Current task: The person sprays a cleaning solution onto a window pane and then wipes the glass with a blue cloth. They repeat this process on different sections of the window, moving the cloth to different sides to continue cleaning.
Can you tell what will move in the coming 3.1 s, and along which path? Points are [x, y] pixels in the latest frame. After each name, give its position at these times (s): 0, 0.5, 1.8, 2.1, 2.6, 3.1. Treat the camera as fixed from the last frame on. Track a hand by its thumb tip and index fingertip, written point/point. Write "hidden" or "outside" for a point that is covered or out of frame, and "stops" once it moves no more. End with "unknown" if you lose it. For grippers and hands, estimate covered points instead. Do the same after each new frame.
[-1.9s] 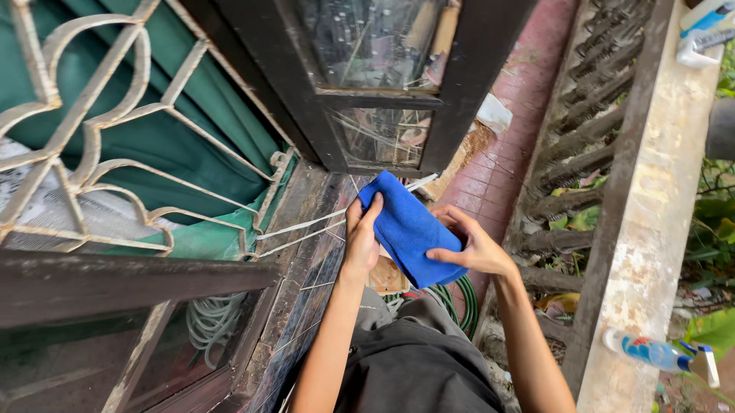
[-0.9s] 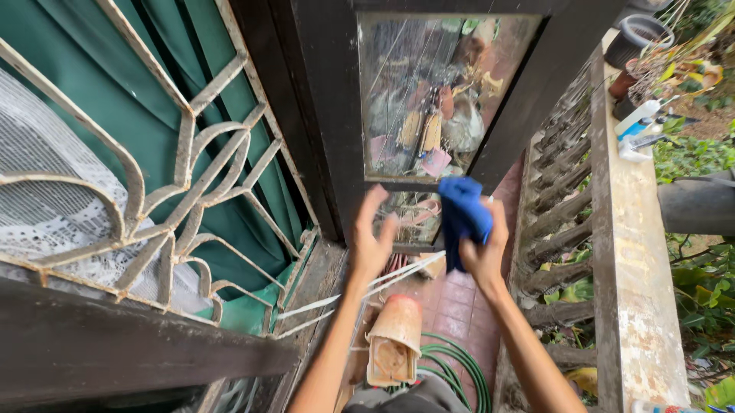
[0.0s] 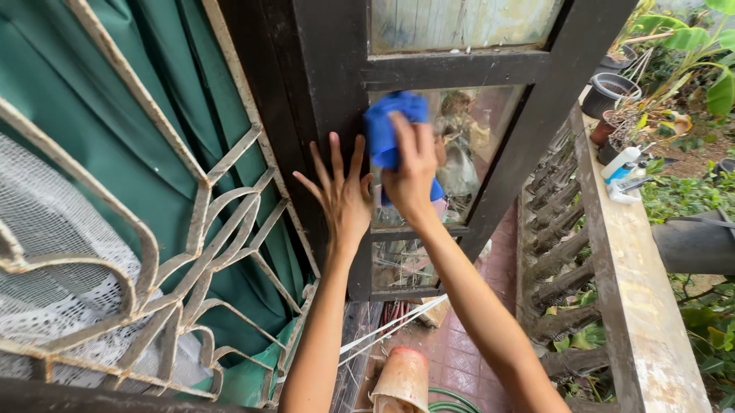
blue cleaning cloth: [396, 138] [408, 143] [414, 230] [476, 227] [475, 194] [465, 124]
left hand: [369, 174]/[359, 137] [365, 178]/[371, 140] [385, 170]/[382, 134] [381, 167]/[378, 131] stops
right hand: [406, 155]/[408, 115] [404, 167]/[399, 130] [403, 244]/[393, 221] [477, 229]/[474, 214] [474, 201]/[486, 178] [446, 145]/[479, 114]

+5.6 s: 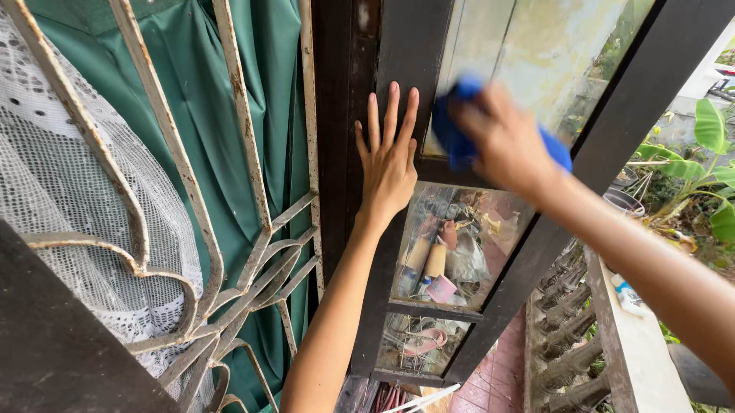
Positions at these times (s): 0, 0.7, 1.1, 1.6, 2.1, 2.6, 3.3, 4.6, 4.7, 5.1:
blue cleaning cloth: [482, 128] [520, 74] [539, 46] [630, 47] [574, 106] [508, 180] [461, 373] [413, 345] [456, 355] [405, 363]
left hand: [409, 142]/[415, 94] [416, 137]/[424, 90] [417, 135]/[423, 85] [414, 137]/[420, 89] [422, 137]/[432, 88] [427, 141]/[437, 94] [395, 268]/[373, 237] [405, 314]/[386, 279] [404, 312]/[385, 278] [408, 317]/[390, 282]

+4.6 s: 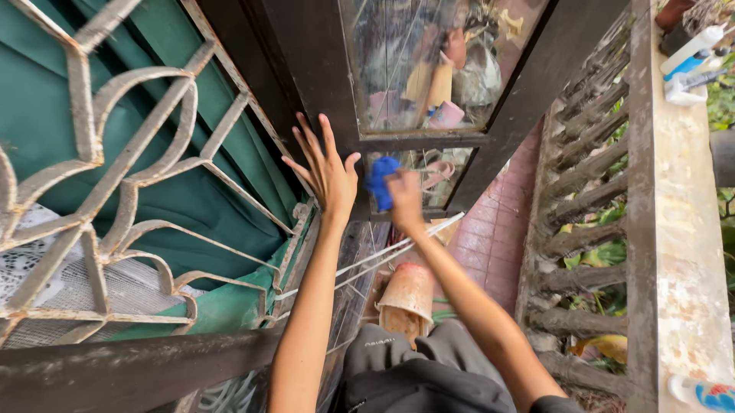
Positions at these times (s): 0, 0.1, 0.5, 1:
blue cleaning cloth: [384, 181] [433, 182] [381, 199] [381, 201]
left hand: [359, 152]/[320, 113] [357, 150]/[318, 112] [364, 155]/[327, 117] [372, 151]/[337, 110]
right hand: [392, 188]/[390, 176] [434, 191]/[443, 173] [391, 210]/[388, 197] [379, 213]/[384, 193]

